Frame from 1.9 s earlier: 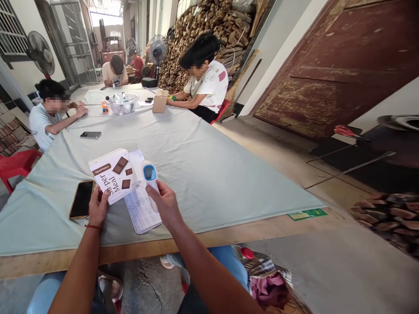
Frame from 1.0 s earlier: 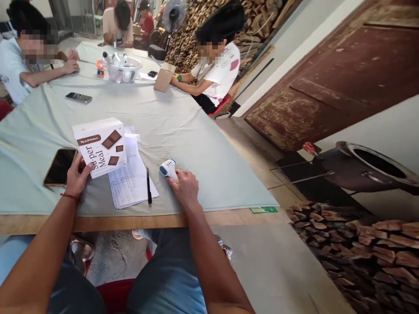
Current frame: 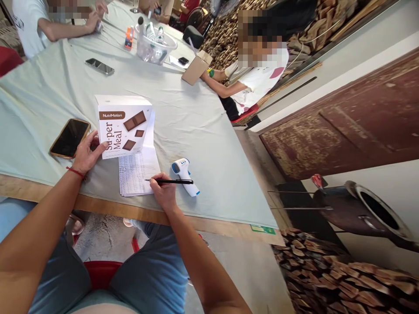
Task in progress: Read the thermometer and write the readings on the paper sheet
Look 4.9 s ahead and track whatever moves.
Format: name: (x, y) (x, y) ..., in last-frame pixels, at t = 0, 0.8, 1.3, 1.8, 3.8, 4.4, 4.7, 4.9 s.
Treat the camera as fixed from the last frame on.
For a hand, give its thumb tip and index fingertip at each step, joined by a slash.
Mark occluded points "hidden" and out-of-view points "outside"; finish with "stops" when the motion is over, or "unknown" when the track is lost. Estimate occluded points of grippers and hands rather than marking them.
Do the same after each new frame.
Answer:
white and blue infrared thermometer: (185, 174) (185, 174) (185, 174) (185, 174) (178, 168) (135, 128) stops
white Super Meal box: (124, 128) (125, 129) (125, 129) (125, 128) (118, 127) (110, 121) (110, 119) (109, 117)
black pen: (170, 181) (168, 182) (170, 181) (171, 182) (162, 176) stops
left hand: (109, 144)/(104, 131) (109, 144)/(104, 131) (109, 145)/(105, 132) (109, 144)/(104, 132) (104, 142)/(99, 130) (103, 138)/(101, 129) stops
right hand: (151, 180)/(153, 182) (151, 181)/(152, 184) (152, 180)/(153, 183) (153, 180)/(154, 183) (175, 175)/(179, 171) (124, 139)/(126, 147) (125, 137)/(126, 144) (125, 136)/(126, 144)

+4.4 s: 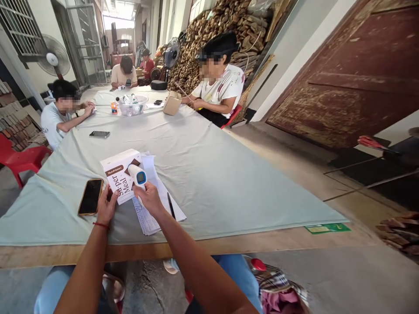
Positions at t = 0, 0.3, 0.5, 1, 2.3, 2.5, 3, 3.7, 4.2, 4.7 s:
white and blue infrared thermometer: (138, 177) (140, 176) (140, 176) (146, 179) (203, 199) stops
white Super Meal box: (120, 174) (120, 173) (119, 172) (122, 172) (126, 174) (129, 175) stops
black pen: (172, 206) (172, 206) (172, 206) (172, 206) (172, 206) (166, 214) (184, 212) stops
right hand: (134, 186)/(138, 192) (134, 184)/(137, 189) (134, 184)/(136, 189) (140, 188)/(141, 192) (180, 204)/(170, 202) (178, 206)/(173, 206) (172, 212)/(173, 212) (169, 216)/(171, 218) stops

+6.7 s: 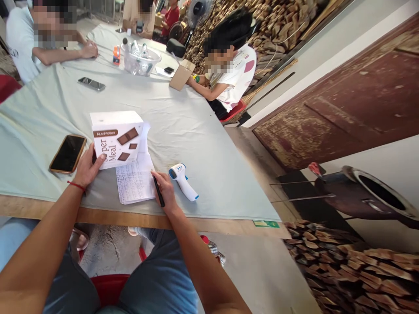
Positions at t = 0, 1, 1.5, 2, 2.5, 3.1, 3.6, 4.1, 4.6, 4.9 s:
white and blue infrared thermometer: (183, 181) (183, 181) (183, 181) (150, 162) (130, 159) (127, 158) (155, 171) (179, 176) (179, 181) (179, 181)
white Super Meal box: (117, 140) (122, 123) (125, 135) (127, 137) (125, 138) (124, 136) (125, 135) (125, 136) (121, 133) (121, 132)
black pen: (158, 190) (157, 189) (143, 194) (143, 194) (143, 194) (143, 194) (143, 194) (143, 194) (143, 194) (137, 183)
left hand: (104, 157)/(100, 146) (118, 142)/(110, 137) (114, 142)/(113, 142) (112, 146)/(110, 143) (114, 148)/(106, 142) (116, 151)/(106, 139) (119, 149)/(107, 137) (118, 149)/(106, 138) (113, 147)/(97, 135) (113, 146)/(96, 134)
right hand: (155, 184)/(148, 173) (145, 176)/(138, 172) (164, 178)/(163, 169) (147, 168)/(147, 176) (130, 162)/(132, 170) (127, 164)/(129, 170) (151, 180)/(151, 176) (178, 182)/(183, 179) (151, 190)/(155, 182) (137, 193)/(146, 182)

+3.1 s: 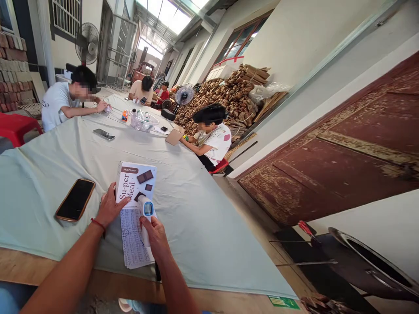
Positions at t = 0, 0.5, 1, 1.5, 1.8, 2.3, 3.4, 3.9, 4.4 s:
white and blue infrared thermometer: (147, 214) (173, 232) (189, 233) (192, 242) stops
white Super Meal box: (136, 184) (137, 183) (137, 184) (135, 181) (134, 180) hidden hidden (152, 196) (152, 197)
black pen: (158, 271) (158, 271) (158, 271) (158, 271) (153, 242) (152, 239) (173, 247) (170, 251) (170, 252)
left hand: (128, 198)/(118, 184) (131, 196)/(120, 181) (130, 197)/(119, 183) (126, 194)/(111, 179) (126, 193)/(111, 179) unknown
right hand: (142, 216)/(140, 222) (164, 238)/(162, 231) (186, 239)/(190, 235) (160, 247)/(162, 236) (145, 250)/(154, 236) (152, 244)/(152, 234) (153, 245)/(152, 247) (152, 248)/(151, 250) (152, 248)/(151, 251)

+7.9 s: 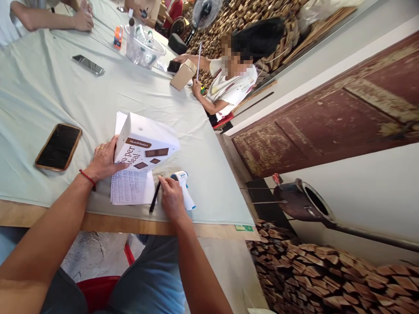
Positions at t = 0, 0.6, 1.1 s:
white and blue infrared thermometer: (184, 188) (164, 172) (149, 170)
black pen: (155, 197) (150, 204) hidden
right hand: (167, 190)/(161, 177) (163, 178)/(155, 176) (144, 174)/(140, 176)

